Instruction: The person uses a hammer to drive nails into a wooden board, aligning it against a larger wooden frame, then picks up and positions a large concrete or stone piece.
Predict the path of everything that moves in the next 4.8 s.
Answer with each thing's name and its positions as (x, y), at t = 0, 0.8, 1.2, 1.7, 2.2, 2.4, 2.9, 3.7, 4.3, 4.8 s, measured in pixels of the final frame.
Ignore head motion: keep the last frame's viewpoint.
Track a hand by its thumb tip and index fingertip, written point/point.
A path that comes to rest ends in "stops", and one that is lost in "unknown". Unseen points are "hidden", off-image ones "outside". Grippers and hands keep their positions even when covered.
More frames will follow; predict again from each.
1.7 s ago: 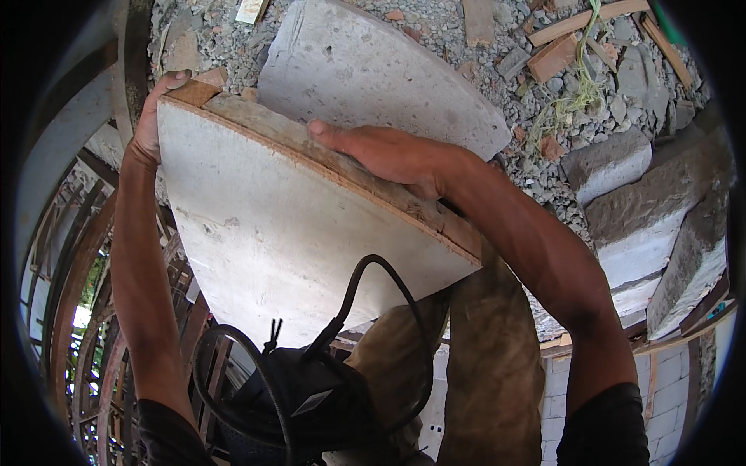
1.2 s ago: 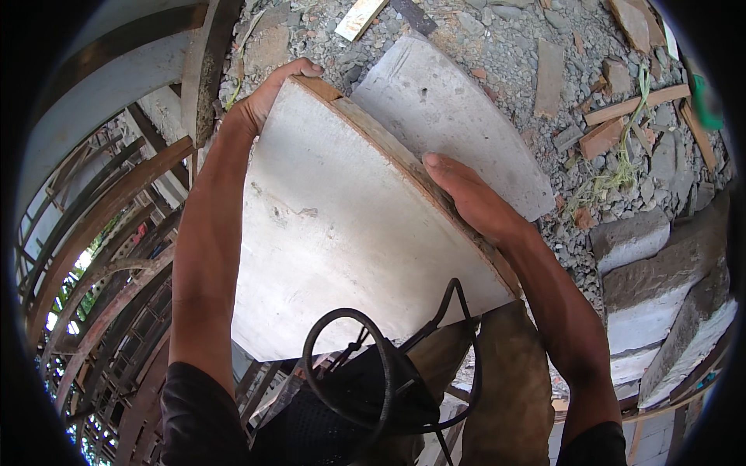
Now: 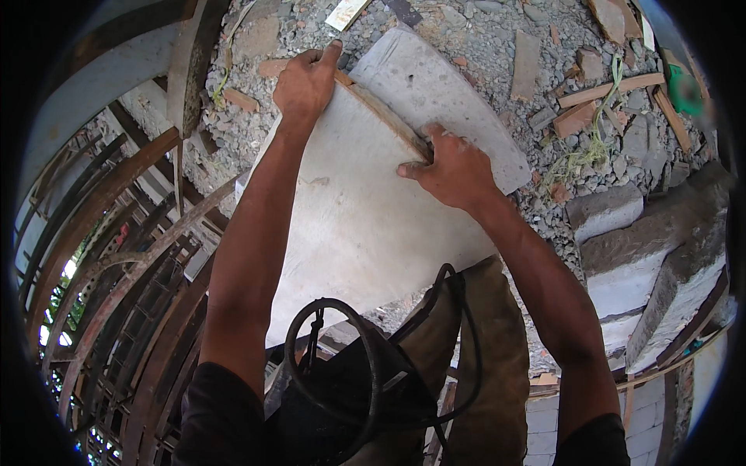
white plywood panel with wooden frame: (356, 216) (360, 220) (350, 225) (351, 228) (355, 234) (354, 236) (352, 230) (351, 230) (351, 228) (335, 239)
short wooden block: (575, 120) (575, 120) (575, 120) (570, 115) (601, 123) (535, 129) (428, 150) stops
left hand: (340, 44)/(325, 55) (399, 108)/(399, 77) (384, 175)/(397, 134) (391, 178)/(405, 136) (385, 181)/(399, 139) (382, 184)/(395, 140) (388, 175)/(401, 133) (393, 169)/(417, 120) (391, 169)/(327, 100) (395, 173)/(336, 112)
right hand: (405, 173)/(432, 138) (411, 164)/(428, 141) (405, 171)/(424, 147) (551, 123)/(550, 103) (582, 135)/(589, 137) (537, 152)/(545, 136) (445, 159)/(449, 151) (454, 187)/(473, 175) (468, 227)/(505, 193) (453, 221)/(472, 196)

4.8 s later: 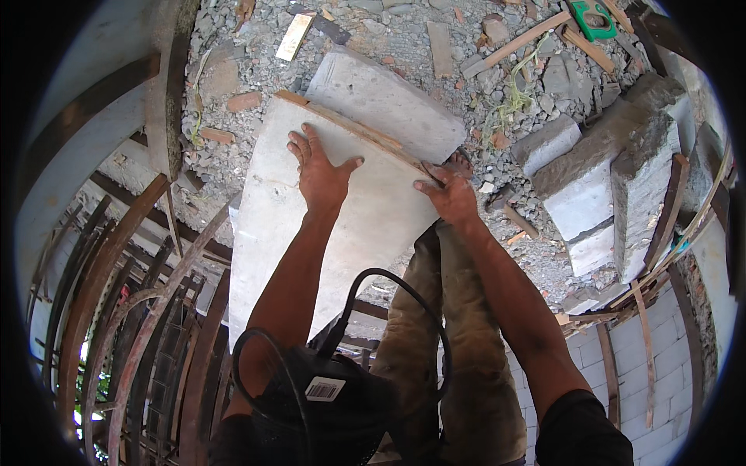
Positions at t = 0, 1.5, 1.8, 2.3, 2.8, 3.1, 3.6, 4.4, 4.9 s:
white plywood panel with wooden frame: (326, 227) (316, 215) stops
left hand: (360, 161)/(303, 126) (378, 157)/(327, 117) (365, 163)/(317, 126) (383, 362)/(378, 318) (369, 314)/(349, 275) (358, 329)/(345, 287) (386, 357)/(371, 322) (573, 340)/(567, 320) unknown
right hand: (415, 187)/(427, 164) (505, 140)/(508, 136) (501, 244)/(503, 243) (511, 342)/(509, 336) (570, 280)/(560, 273) (579, 294)/(565, 289) (460, 357)/(456, 355) (554, 360)/(550, 356) (654, 328)/(652, 324)

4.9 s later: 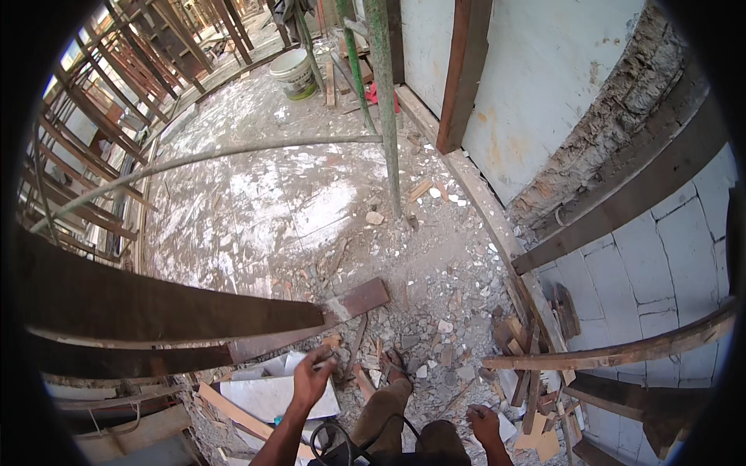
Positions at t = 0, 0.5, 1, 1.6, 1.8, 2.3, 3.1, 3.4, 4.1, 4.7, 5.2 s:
left hand: (340, 350)/(330, 335) outside (288, 2)/outside outside (302, 13)/(317, 33) (235, 97)/(248, 105) (165, 169)/(167, 177) (172, 124)/(174, 131) (126, 119)/(126, 124) (117, 125)/(117, 128) (104, 141)/(105, 144)
right hand: (471, 412)/(471, 409) (484, 241)/(482, 244) (405, 79)/(402, 85) (317, 85)/(319, 92) (315, 108)/(317, 115) (236, 96)/(241, 103) (205, 75)/(209, 76) (169, 90)/(173, 92) (150, 104)/(152, 104) (111, 105)/(111, 110) (110, 122)/(112, 125)

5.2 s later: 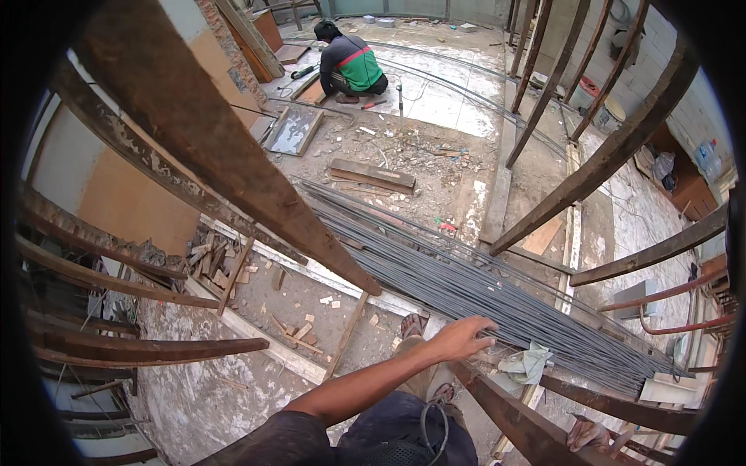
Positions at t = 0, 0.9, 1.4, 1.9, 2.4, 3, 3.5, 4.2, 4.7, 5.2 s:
left hand: (491, 341)/(493, 326) (586, 60)/(584, 57) (596, 162)/(595, 166) (625, 196)/(622, 201) (630, 193)/(626, 195) (675, 217)/(672, 218) (696, 243)/(693, 242) (702, 268)/(700, 268) (699, 274)/(697, 274) (696, 272)/(693, 277)
right hand: (585, 388)/(574, 379) (596, 253)/(581, 246) (594, 231)/(575, 221) (580, 230)/(570, 232) (665, 261)/(661, 263) (691, 280)/(689, 282) (698, 291)/(696, 292) (688, 283)/(687, 282) (688, 284)/(687, 283) (697, 280)/(696, 281)

